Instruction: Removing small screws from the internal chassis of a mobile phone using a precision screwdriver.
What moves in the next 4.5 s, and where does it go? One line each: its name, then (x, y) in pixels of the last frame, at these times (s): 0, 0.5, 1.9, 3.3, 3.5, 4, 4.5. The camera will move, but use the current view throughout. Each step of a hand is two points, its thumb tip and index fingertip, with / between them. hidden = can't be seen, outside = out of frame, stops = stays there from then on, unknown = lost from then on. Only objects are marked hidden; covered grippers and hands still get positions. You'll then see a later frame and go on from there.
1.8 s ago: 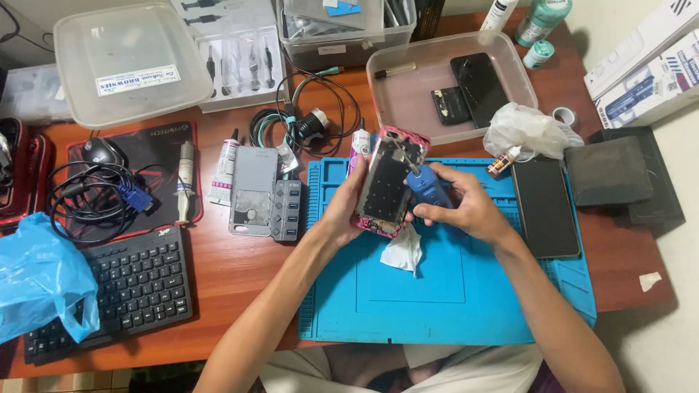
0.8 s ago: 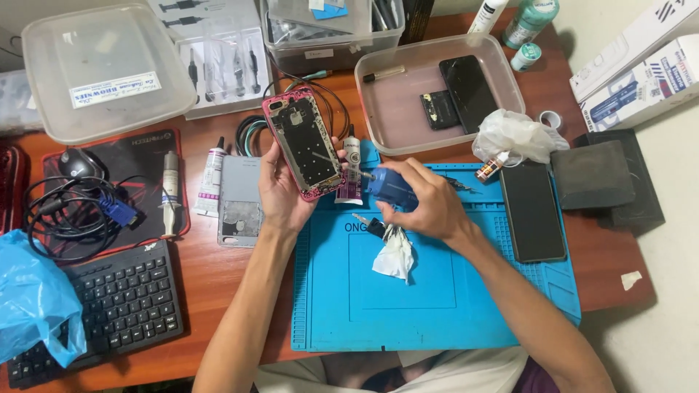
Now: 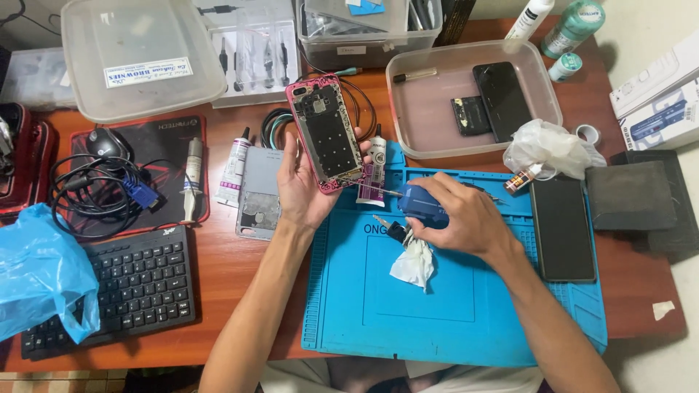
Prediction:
pink phone chassis: (327, 133) (336, 136) (343, 141) (346, 141) (344, 139) (337, 136) (339, 137)
left hand: (287, 133)/(327, 116) (289, 135)/(332, 118) (317, 137)/(344, 121) (317, 138)/(349, 124) (313, 136)/(350, 123) (306, 133)/(344, 119) (307, 134)/(346, 121)

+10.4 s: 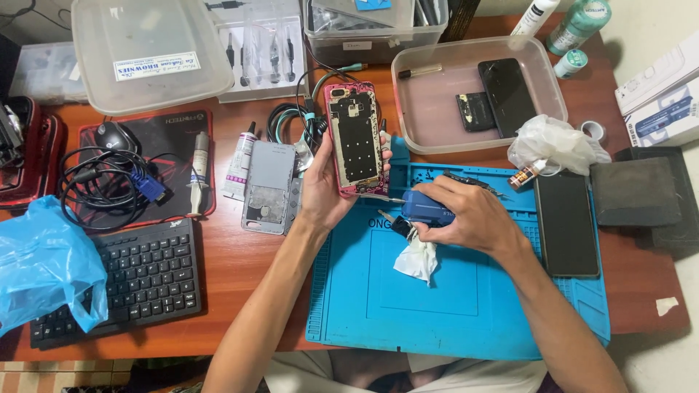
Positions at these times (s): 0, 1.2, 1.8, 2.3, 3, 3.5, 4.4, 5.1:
blue electric screwdriver: (429, 207) (449, 177) (456, 177) (458, 178) (460, 179) stops
left hand: (326, 134)/(358, 120) (318, 125)/(347, 108) (364, 153)/(353, 110) (369, 157)/(355, 110) (371, 158)/(351, 110) (363, 156)/(352, 114) (366, 158)/(354, 115) (370, 159)/(354, 113)
right hand: (413, 226)/(413, 192) (432, 191)/(442, 155) (434, 190)/(451, 161) (437, 192)/(452, 163) (440, 194)/(454, 164) stops

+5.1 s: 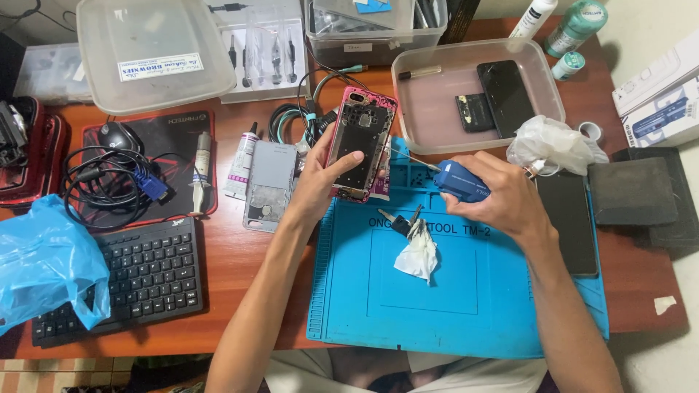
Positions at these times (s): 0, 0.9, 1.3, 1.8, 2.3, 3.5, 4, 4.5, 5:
pink phone chassis: (360, 144) (360, 144) (361, 145) (359, 144) (358, 143) (358, 144) (359, 143) (363, 146) (413, 197)
blue electric screwdriver: (462, 181) (464, 179) (464, 181) (462, 183) (457, 182) (458, 184) (460, 182) (455, 183) (445, 207)
left hand: (370, 157)/(355, 112) (368, 154)/(354, 111) (370, 158)/(359, 114) (367, 157)/(356, 115) (365, 155)/(354, 114) (365, 156)/(352, 112) (366, 156)/(351, 114) (373, 158)/(363, 116) (401, 191)/(403, 155)
right hand: (440, 196)/(451, 165) (444, 194)/(455, 162) (442, 195)/(454, 163) (442, 200)/(452, 166) (437, 196)/(445, 168) (438, 201)/(447, 171) (442, 197)/(451, 170) (438, 197)/(438, 174) (440, 202)/(415, 194)

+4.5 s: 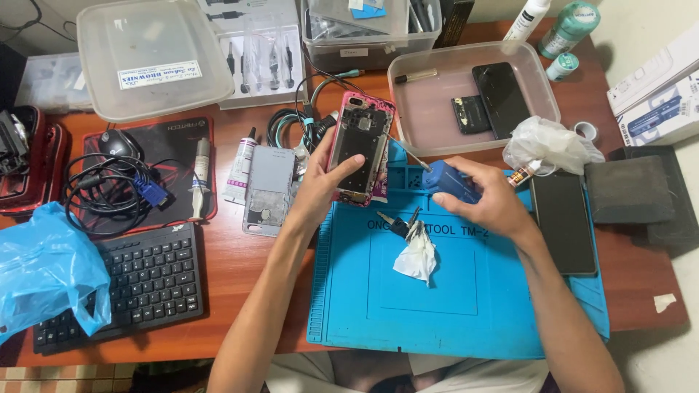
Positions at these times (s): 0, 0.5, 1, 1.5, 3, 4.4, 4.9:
pink phone chassis: (359, 148) (409, 198) (410, 215) (426, 196) (483, 160) (354, 161) (355, 161)
blue electric screwdriver: (451, 183) (441, 207) (432, 207) (450, 198) (518, 167) (467, 187) (467, 188)
left hand: (369, 160)/(358, 118) (398, 193)/(399, 157) (372, 164)/(372, 160) (309, 132)/(315, 141) (421, 175)/(417, 181) (368, 170)/(359, 144) (366, 172)/(359, 144)
right hand: (435, 197)/(434, 175) (436, 202)/(412, 195) (420, 235)/(405, 209) (432, 230)/(423, 192) (493, 177)/(495, 166) (444, 205)/(451, 172) (444, 209)/(454, 174)

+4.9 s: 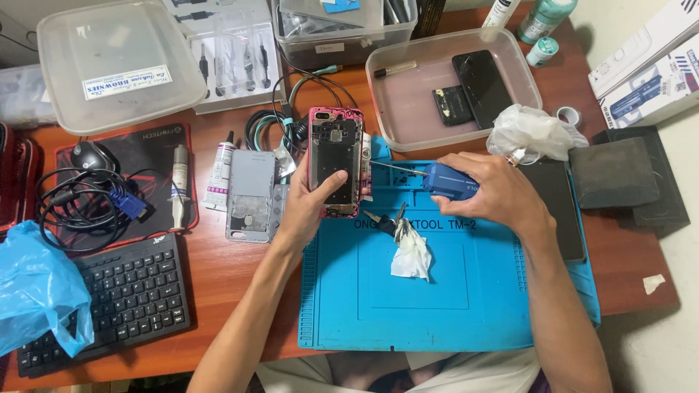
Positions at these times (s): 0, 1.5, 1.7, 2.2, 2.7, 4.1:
blue electric screwdriver: (451, 182) (444, 192) stops
right hand: (429, 205)/(437, 168) (424, 216)/(430, 177) (424, 219)/(429, 178) (427, 212)/(430, 176) (425, 219)/(428, 181) (425, 220)/(428, 181)

